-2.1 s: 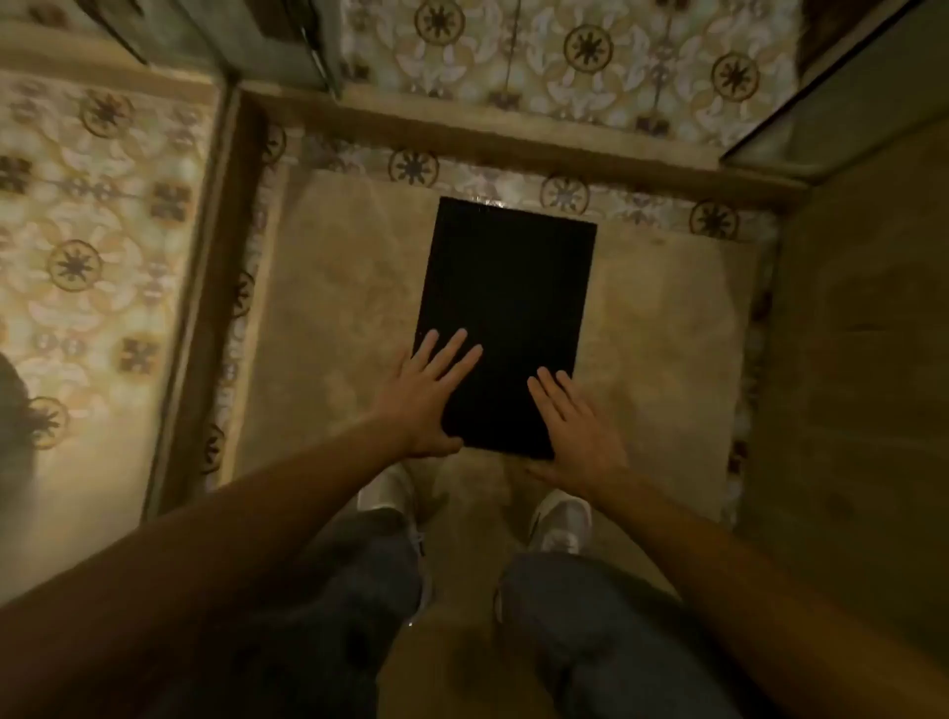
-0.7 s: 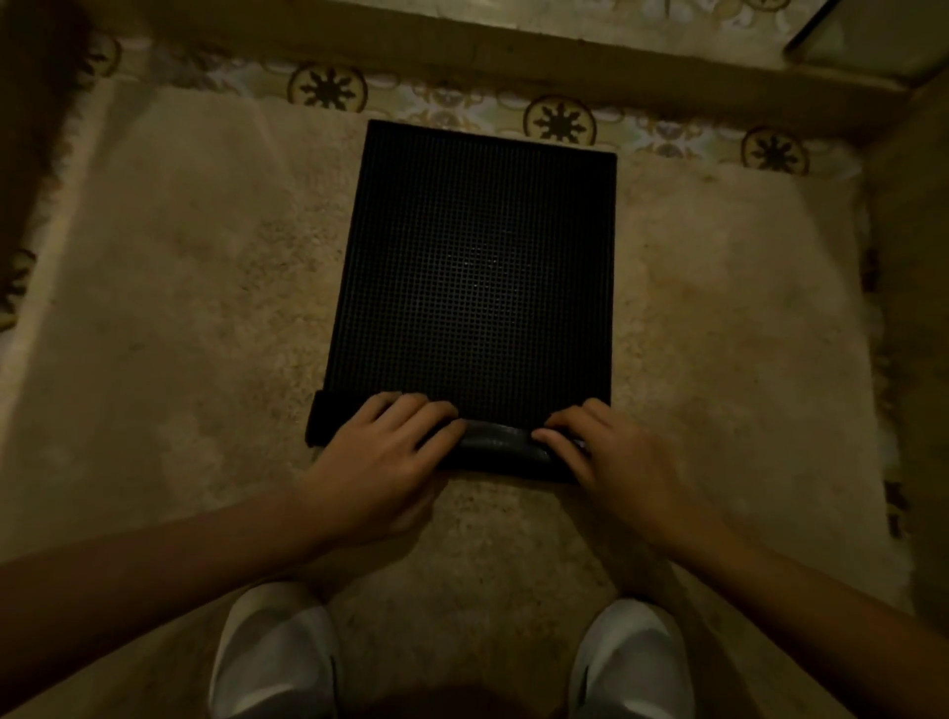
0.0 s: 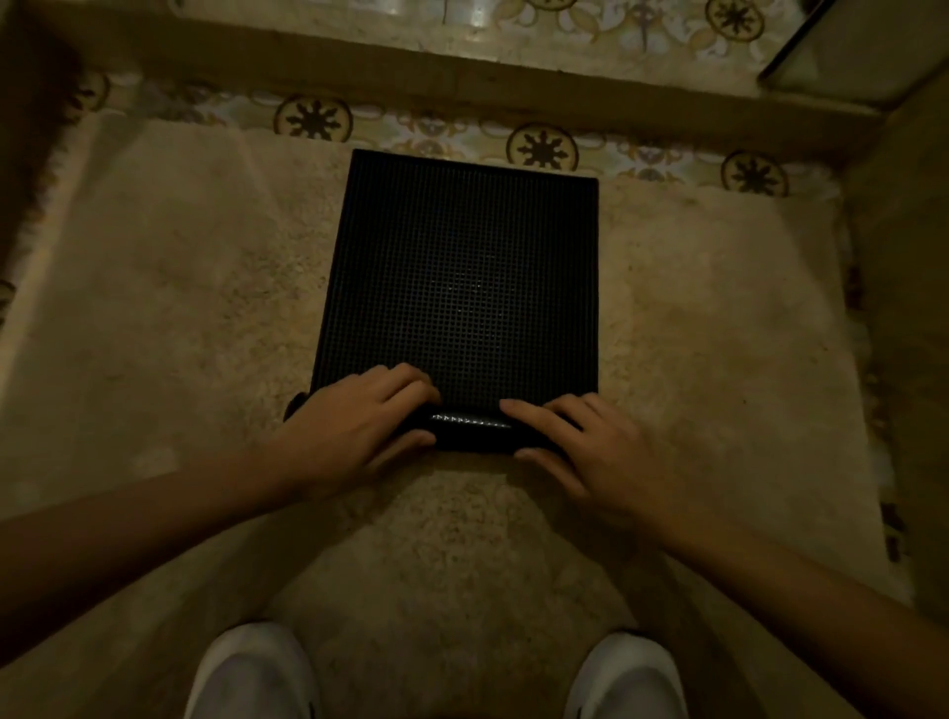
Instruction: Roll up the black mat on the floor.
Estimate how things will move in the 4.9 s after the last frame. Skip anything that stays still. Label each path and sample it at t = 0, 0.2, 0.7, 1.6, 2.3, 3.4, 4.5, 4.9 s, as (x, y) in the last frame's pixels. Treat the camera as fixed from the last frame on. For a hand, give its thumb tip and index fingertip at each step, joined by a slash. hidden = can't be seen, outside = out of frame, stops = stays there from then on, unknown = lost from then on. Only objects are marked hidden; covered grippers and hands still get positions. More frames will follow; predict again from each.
black rubber mat: (461, 302) (463, 296) (464, 296) (465, 275) (463, 276) (460, 265) (464, 240) (466, 226)
left hand: (437, 433)/(439, 399) (438, 411)/(443, 384) (447, 410)/(447, 357) (440, 397)/(433, 339) (441, 383)/(428, 318) (450, 354)/(454, 311) (447, 313)/(451, 236) (438, 286)/(433, 220)
right hand: (525, 445)/(513, 396) (526, 425)/(507, 378) (534, 385)/(521, 360) (508, 378)/(517, 334) (505, 391)/(520, 333) (500, 355)/(512, 307) (513, 312)/(517, 252) (507, 268)/(514, 224)

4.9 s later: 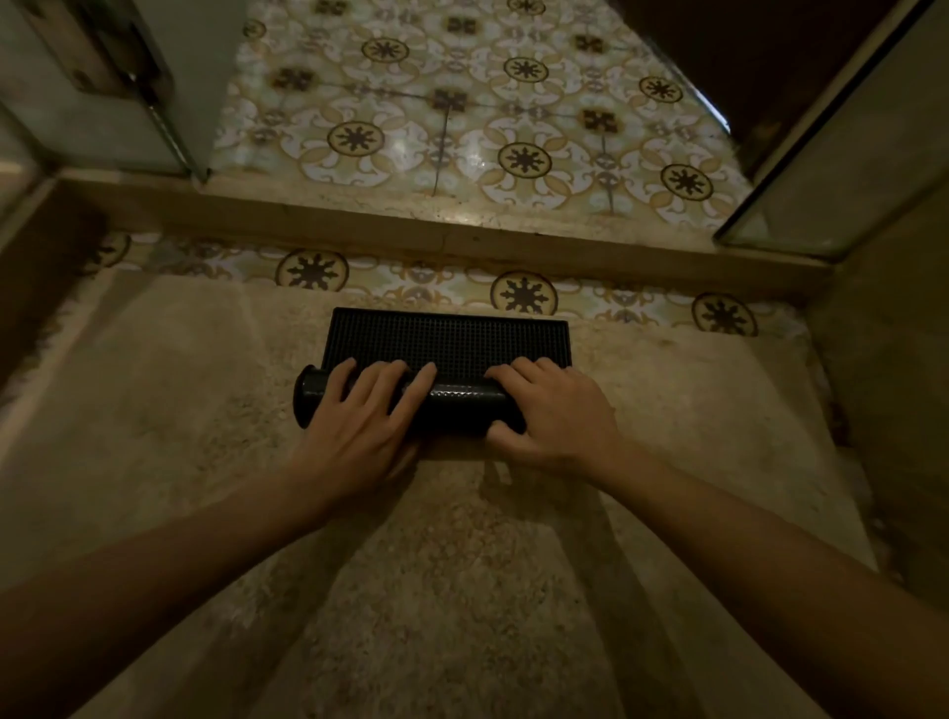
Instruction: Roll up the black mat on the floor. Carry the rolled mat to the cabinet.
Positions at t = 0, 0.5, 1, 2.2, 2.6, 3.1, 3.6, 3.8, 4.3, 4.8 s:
black rubber mat: (449, 374) (451, 355) (450, 333) (459, 274) hidden hidden hidden hidden hidden hidden
left hand: (419, 437)/(416, 371) (433, 390)/(426, 322) (432, 360)/(434, 302) (382, 305)/(426, 227) unknown
right hand: (488, 420)/(495, 372) (491, 398)/(498, 333) (499, 384)/(498, 305) (519, 328)/(522, 241) unknown

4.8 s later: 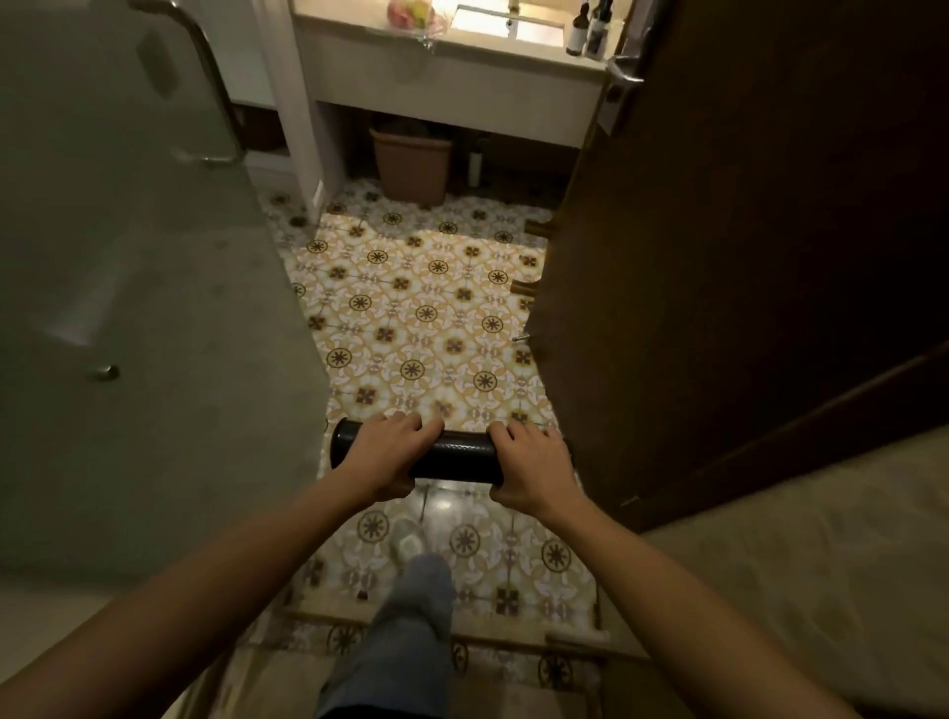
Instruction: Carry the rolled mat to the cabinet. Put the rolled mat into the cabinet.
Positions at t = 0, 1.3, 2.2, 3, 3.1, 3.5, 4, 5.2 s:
black rubber mat: (451, 455) (382, 164) (244, 93) (169, 68) (172, 75) (212, 132) (234, 148) (233, 147)
left hand: (403, 476)/(431, 427) (366, 176)/(366, 156) (229, 101)/(228, 90) (152, 72)/(159, 60) (155, 79)/(163, 68) (200, 137)/(207, 127) (224, 152)/(228, 137) (217, 156)/(216, 141)
right hand: (499, 489)/(497, 440) (411, 174)/(402, 155) (268, 95)/(259, 85) (186, 74)/(186, 62) (188, 82)/(189, 72) (224, 138)/(227, 127) (244, 156)/(245, 141) (240, 154)/(244, 140)

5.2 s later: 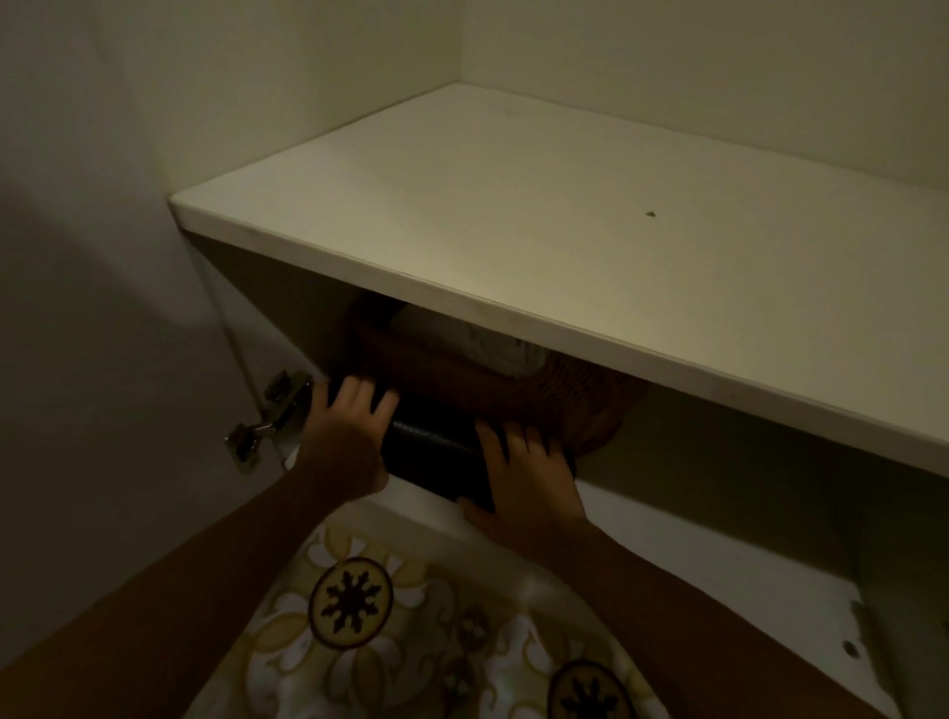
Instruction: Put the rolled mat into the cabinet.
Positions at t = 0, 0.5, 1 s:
left hand: (362, 481)/(374, 410) (382, 509)/(400, 418) (370, 504)/(396, 398)
right hand: (462, 495)/(485, 422) (474, 515)/(481, 431) (473, 529)/(481, 431)

